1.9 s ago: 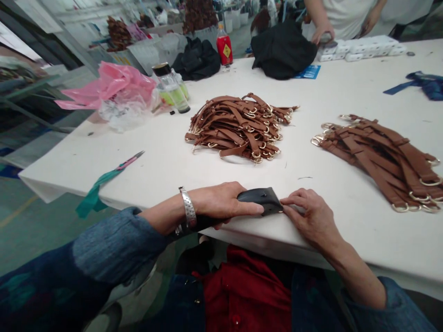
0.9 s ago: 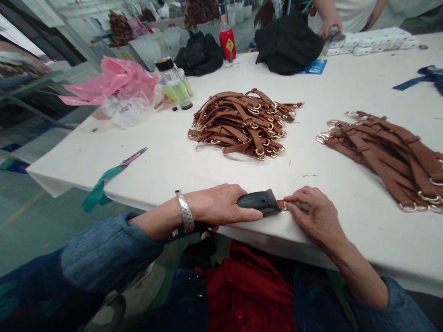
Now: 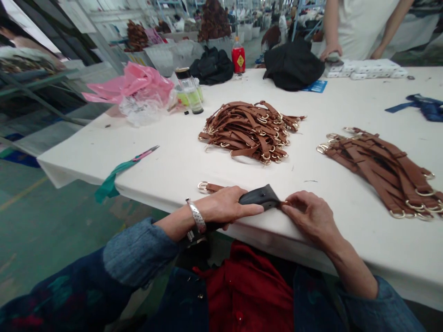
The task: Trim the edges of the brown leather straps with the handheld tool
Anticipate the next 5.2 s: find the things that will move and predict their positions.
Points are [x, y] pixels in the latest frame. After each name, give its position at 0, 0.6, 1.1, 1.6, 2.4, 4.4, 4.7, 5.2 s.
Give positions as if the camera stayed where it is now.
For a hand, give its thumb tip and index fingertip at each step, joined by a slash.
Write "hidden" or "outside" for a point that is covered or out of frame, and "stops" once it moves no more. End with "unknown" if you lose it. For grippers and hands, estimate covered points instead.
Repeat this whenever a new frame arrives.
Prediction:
black handheld electric trimmer: [246, 201] [239, 213] [247, 204] [250, 202] [192, 193] [175, 224] [173, 225] [164, 223]
brown leather strap with gold rings: [239, 195] [277, 214] [281, 214] [283, 216] [247, 208] hidden hidden hidden
brown leather strap with gold rings: hidden hidden hidden hidden hidden [257, 141] [259, 133] [219, 156]
left hand: [263, 210]/[244, 213] [258, 224]/[241, 226] [270, 215]/[247, 221] [269, 210]/[244, 216] [208, 197]/[194, 206] [187, 229]/[187, 235] [186, 228]/[187, 235] [177, 228]/[176, 236]
right hand: [285, 207]/[286, 205] [291, 222]/[287, 224] [291, 220]/[286, 204] [290, 220]/[286, 200] [290, 221]/[287, 207] [257, 146]/[260, 138] [258, 131]/[259, 140] [254, 159]/[239, 154]

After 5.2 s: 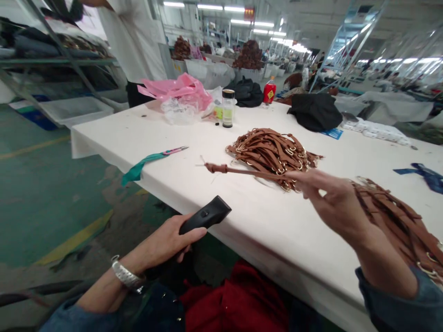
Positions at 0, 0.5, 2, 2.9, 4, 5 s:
black handheld electric trimmer: [192, 222] [191, 217] [230, 200] [235, 195] [235, 196] [229, 212]
brown leather strap with gold rings: [267, 175] [292, 223] [300, 230] [300, 231] [300, 231] [304, 229]
left hand: [207, 231]/[199, 238] [207, 224]/[197, 232] [248, 211]/[224, 213] [250, 205]/[230, 208] [253, 202]/[234, 209] [248, 224]/[230, 223]
right hand: [301, 187]/[286, 178] [321, 236]/[304, 221] [261, 221]/[255, 218] [259, 222]/[258, 220] [259, 221]/[262, 219] [265, 225]/[262, 223]

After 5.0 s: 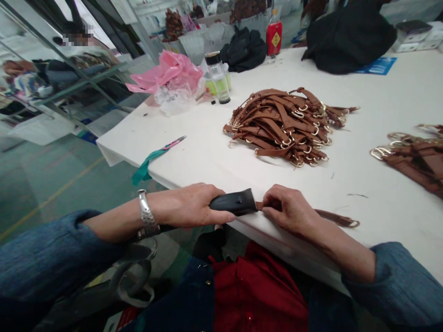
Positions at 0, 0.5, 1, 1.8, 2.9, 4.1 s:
black handheld electric trimmer: [218, 204] [219, 207] [223, 209] [226, 206] [203, 199] [225, 200]
brown leather strap with gold rings: [318, 213] [264, 206] [264, 206] [265, 206] [264, 207] [274, 202]
left hand: [238, 217]/[224, 214] [236, 222]/[220, 216] [243, 224]/[227, 216] [243, 220]/[229, 214] [223, 209]/[207, 213] [242, 214]/[230, 214]
right hand: [269, 210]/[265, 209] [272, 210]/[265, 207] [272, 210]/[266, 207] [273, 211]/[267, 207] [268, 212]/[266, 208] [304, 209]/[301, 208]

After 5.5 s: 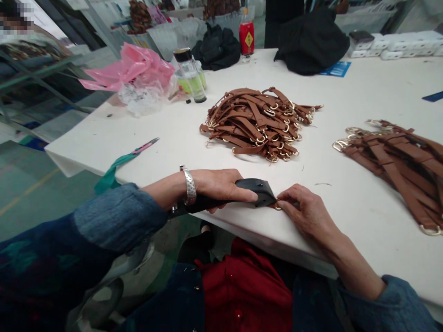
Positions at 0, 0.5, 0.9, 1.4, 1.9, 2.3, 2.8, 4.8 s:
black handheld electric trimmer: [239, 189] [215, 191] [230, 205] [233, 203] [230, 204] [240, 200] [244, 202] [161, 233]
brown leather strap with gold rings: [271, 205] [258, 198] [274, 210] [274, 210] [272, 210] [272, 212] [281, 213] hidden
left hand: [258, 199]/[237, 202] [235, 201]/[219, 205] [251, 220]/[231, 221] [254, 219]/[237, 220] [252, 218]/[235, 220] [259, 211]/[241, 216] [263, 215]/[244, 217] [176, 242]/[175, 247]
right hand: [282, 202]/[279, 202] [279, 207]/[280, 206] [283, 219]/[279, 222] [281, 215]/[277, 210] [281, 215]/[276, 212] [281, 216]/[278, 212] [281, 216]/[279, 213] outside

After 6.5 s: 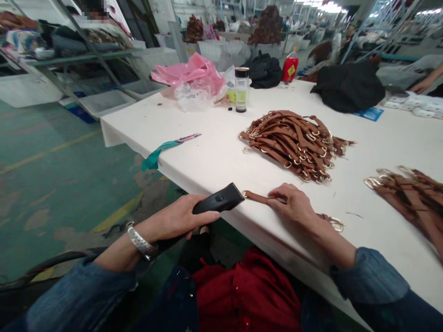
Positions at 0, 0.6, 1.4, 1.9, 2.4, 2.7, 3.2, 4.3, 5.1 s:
black handheld electric trimmer: [206, 205] [234, 186] [240, 181] [229, 190] [219, 183] [222, 194] [242, 186] [225, 187] [271, 196]
brown leather strap with gold rings: [282, 202] [284, 206] [285, 208] [285, 207] [287, 210] [284, 210] [284, 210] [262, 197] [262, 190]
left hand: [221, 216]/[213, 219] [254, 194]/[233, 200] [255, 188]/[238, 194] [248, 201]/[229, 205] [234, 190]/[218, 198] [240, 204]/[224, 211] [261, 194]/[235, 202] [242, 198]/[224, 205] [289, 208]/[271, 211]
right hand: [270, 201]/[269, 199] [288, 211]/[284, 207] [289, 209]/[286, 206] [287, 210]/[282, 203] [291, 212]/[283, 213] [287, 216]/[280, 214] [287, 212]/[282, 216] [303, 196]/[295, 193] [306, 209]/[299, 207]

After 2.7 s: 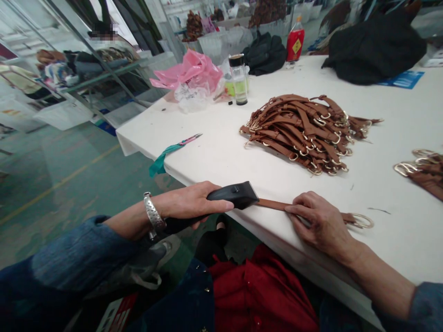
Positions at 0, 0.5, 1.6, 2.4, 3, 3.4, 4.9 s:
black handheld electric trimmer: [217, 196] [238, 187] [219, 189] [271, 196] [273, 190] [275, 200] hidden
brown leather strap with gold rings: [289, 208] [290, 209] [264, 196] [265, 188] [264, 186] [266, 188] hidden
left hand: [235, 207]/[222, 213] [258, 195]/[232, 204] [237, 200]/[221, 208] [291, 208]/[273, 211] [292, 200]/[271, 207] [296, 212]/[284, 206] unknown
right hand: [293, 216]/[286, 213] [293, 211]/[288, 215] [310, 193]/[301, 189] [316, 206]/[308, 204] [317, 207]/[308, 204] [316, 207]/[308, 206] [280, 188]/[276, 188]

